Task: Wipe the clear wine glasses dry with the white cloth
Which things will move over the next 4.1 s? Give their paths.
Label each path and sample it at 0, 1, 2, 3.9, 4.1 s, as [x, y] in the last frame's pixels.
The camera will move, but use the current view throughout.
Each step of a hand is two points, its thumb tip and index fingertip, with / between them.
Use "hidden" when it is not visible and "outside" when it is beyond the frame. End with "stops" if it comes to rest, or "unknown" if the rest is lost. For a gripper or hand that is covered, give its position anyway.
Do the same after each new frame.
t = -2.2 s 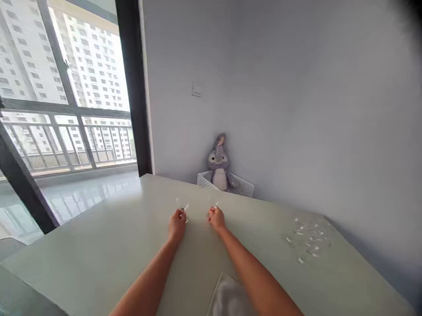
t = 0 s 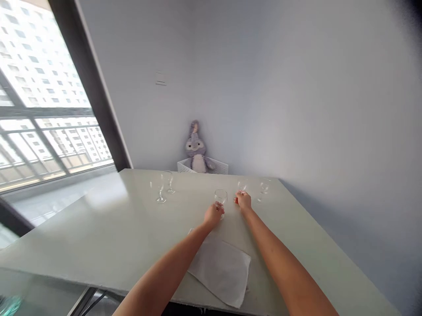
clear wine glass: [221, 201] [164, 193] [166, 188] stops
clear wine glass: [241, 190] [176, 183] [173, 181] stops
clear wine glass: [263, 190] [263, 190] [261, 193] [178, 186] [178, 186]
left hand: [221, 209]/[221, 208] [167, 203]/[167, 197] [167, 200]/[167, 200] [171, 199]/[171, 197] [172, 200]/[171, 198]
right hand: [235, 192]/[236, 190] [172, 188]/[174, 188] [255, 206]/[259, 201] [186, 198]/[183, 193] [194, 213]/[188, 211]

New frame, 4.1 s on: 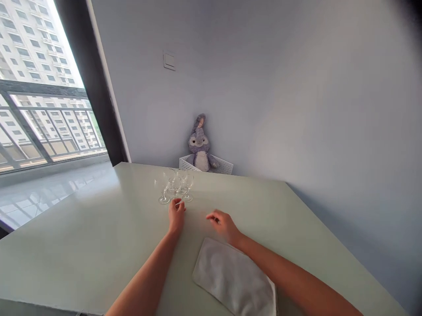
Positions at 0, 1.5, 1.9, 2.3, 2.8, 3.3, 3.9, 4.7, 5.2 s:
white cloth: [232, 276] [289, 205] [223, 216] [257, 253] [286, 252] [283, 222] [230, 233] [236, 232] [239, 226]
clear wine glass: [188, 186] [188, 186] [188, 186] [188, 186] [190, 186] [222, 194] [227, 208] [234, 208] [239, 210]
left hand: [183, 202]/[181, 200] [188, 204]/[186, 202] [187, 205]/[184, 201] [186, 204]/[184, 201] [183, 190]/[188, 188] [215, 191]/[217, 194] [233, 207]/[231, 203] [236, 209]/[236, 200] [232, 210]/[233, 202]
right hand: [212, 220]/[205, 218] [287, 204]/[287, 199] [227, 227]/[223, 216] [268, 278]/[258, 256] [291, 264]/[286, 256] [293, 211]/[278, 204] [237, 219]/[230, 214] [246, 212]/[238, 213] [244, 212]/[242, 216]

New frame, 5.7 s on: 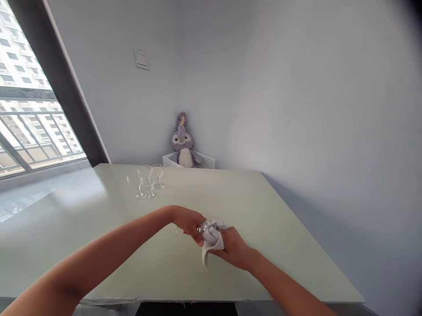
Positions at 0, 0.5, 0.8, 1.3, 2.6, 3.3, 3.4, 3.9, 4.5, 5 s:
white cloth: [212, 240] [223, 250] [231, 218] [215, 206] hidden [190, 214] [183, 230] [182, 243] stops
clear wine glass: [203, 229] [222, 234] [212, 228] [207, 215] [193, 198] [184, 196] [182, 191] [195, 193] [247, 181] [244, 184]
right hand: [210, 247]/[212, 246] [224, 250]/[221, 257] [241, 234]/[230, 227] [212, 216]/[205, 207] unknown

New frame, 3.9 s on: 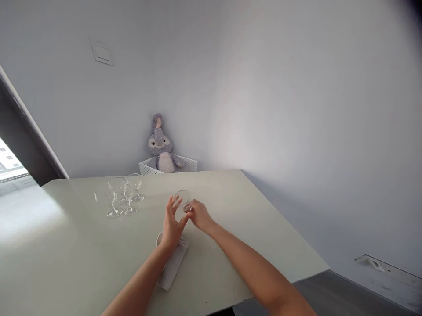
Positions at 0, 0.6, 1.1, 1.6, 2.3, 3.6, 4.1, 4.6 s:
white cloth: [173, 263] [173, 263] [173, 263] [166, 260] [177, 259] [173, 213] [190, 219] [195, 215]
clear wine glass: [126, 198] [126, 198] [126, 198] hidden hidden hidden [182, 215] [189, 205]
clear wine glass: [183, 204] [231, 181] [229, 186] stops
left hand: [188, 212]/[174, 197] [175, 206]/[171, 203] [150, 209]/[146, 207] unknown
right hand: [186, 210]/[183, 210] [229, 187]/[229, 186] [233, 197]/[234, 193] [175, 246]/[174, 241] [184, 239]/[178, 242] [184, 208]/[176, 204] [181, 224]/[186, 228] [197, 209]/[199, 210]

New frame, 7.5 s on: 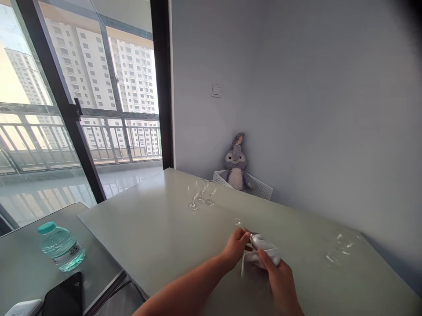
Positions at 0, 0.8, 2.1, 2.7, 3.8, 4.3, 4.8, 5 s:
white cloth: [262, 253] [271, 257] [271, 240] [262, 259] [267, 286] stops
clear wine glass: [254, 239] [259, 237] [263, 241] [260, 239] [299, 228] [313, 230] stops
left hand: [252, 233]/[252, 237] [255, 244]/[257, 238] [265, 258]/[259, 258] [256, 246]/[254, 247] [261, 256]/[264, 241] [260, 256]/[267, 255] [242, 231]/[244, 226] [219, 207]/[217, 203]
right hand: [259, 251]/[258, 254] [267, 251]/[271, 264] [287, 232]/[277, 227] [259, 256]/[255, 258] [282, 226]/[282, 226] [304, 228]/[306, 227] unknown

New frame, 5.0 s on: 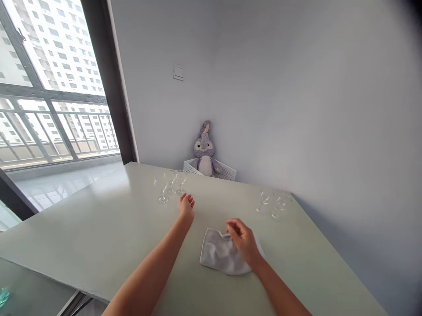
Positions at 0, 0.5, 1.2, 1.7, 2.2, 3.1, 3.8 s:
white cloth: [226, 253] [238, 250] [234, 241] [240, 224] [228, 228] [238, 240] [221, 244]
clear wine glass: [181, 183] [181, 183] [204, 196] [211, 207] [216, 222] [222, 220] [228, 223]
left hand: [189, 196]/[187, 193] [172, 186]/[180, 184] [196, 193]/[202, 199] [203, 203]/[206, 206] [215, 213]/[216, 218] [213, 213]/[214, 219] [216, 217]/[218, 219]
right hand: [230, 227]/[228, 225] [214, 253]/[209, 251] [233, 234]/[230, 237] [249, 213]/[240, 211] [231, 227]/[227, 234] [248, 220]/[247, 222] [226, 232]/[226, 219]

